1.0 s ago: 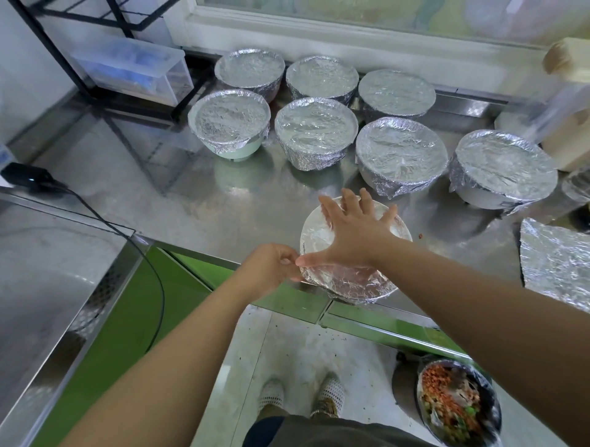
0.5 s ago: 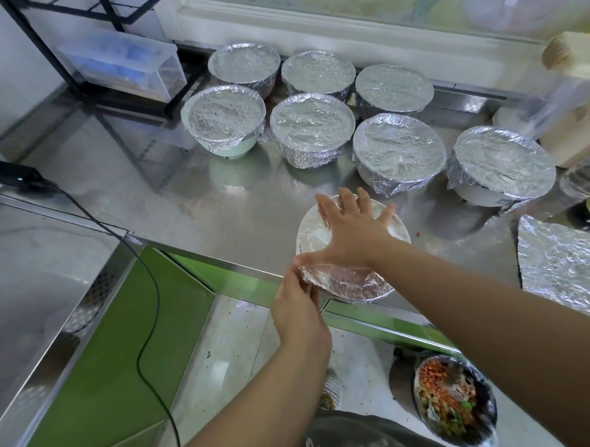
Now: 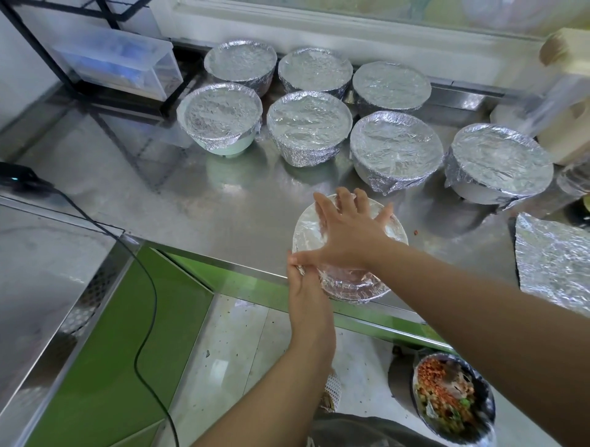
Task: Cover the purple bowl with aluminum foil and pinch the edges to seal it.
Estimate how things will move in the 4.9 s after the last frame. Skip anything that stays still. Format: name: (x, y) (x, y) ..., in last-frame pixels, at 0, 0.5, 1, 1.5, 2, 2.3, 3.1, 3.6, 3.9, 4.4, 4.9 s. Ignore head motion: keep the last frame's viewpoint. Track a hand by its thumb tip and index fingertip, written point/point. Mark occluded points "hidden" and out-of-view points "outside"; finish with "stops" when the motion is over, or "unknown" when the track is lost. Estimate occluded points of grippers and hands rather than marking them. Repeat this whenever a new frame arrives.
foil-covered purple bowl: (349, 249) (350, 248) (346, 271) (345, 261) (346, 259) (343, 245) (340, 233) (342, 227) (347, 222) (336, 221) (334, 219)
left hand: (310, 264)/(295, 245) (306, 256)/(291, 239) (289, 252)/(294, 234) (301, 230)/(318, 235) (306, 219)/(321, 200) (302, 204)/(318, 197) (305, 240)/(286, 222) (304, 229)/(293, 205) (265, 238)/(254, 221) (293, 239)/(274, 222) (301, 232)/(280, 206)
right hand: (290, 260)/(318, 192) (291, 256)/(317, 193) (354, 213)/(343, 220) (365, 209)/(353, 212) (399, 260)/(388, 247) (394, 237)/(373, 234) (376, 204)/(377, 221) (390, 206)/(376, 223) (406, 216)/(394, 223) (382, 197)/(369, 187) (381, 201)/(370, 188)

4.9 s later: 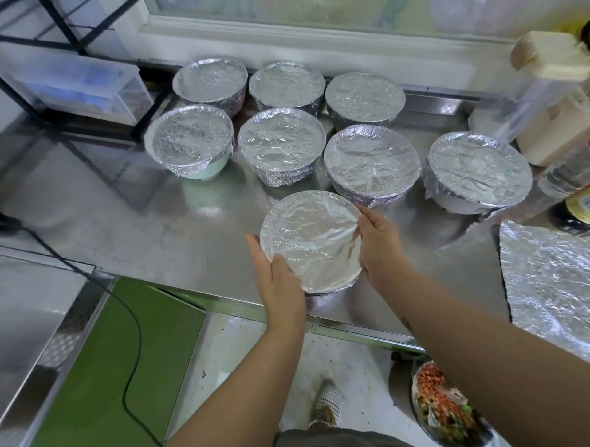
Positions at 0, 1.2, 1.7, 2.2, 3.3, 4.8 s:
foil-covered purple bowl: (313, 241) (316, 240) (313, 239) (314, 240) (311, 249) (334, 165)
left hand: (277, 258)/(255, 232) (265, 274)/(275, 256) (275, 261)/(270, 262) (273, 262)/(269, 250) (278, 229)/(270, 206) (280, 177)/(287, 166)
right hand: (360, 219)/(347, 208) (302, 301)/(305, 265) (312, 236)/(339, 200) (316, 231)/(341, 196) (349, 223)/(345, 242) (397, 148)/(378, 153)

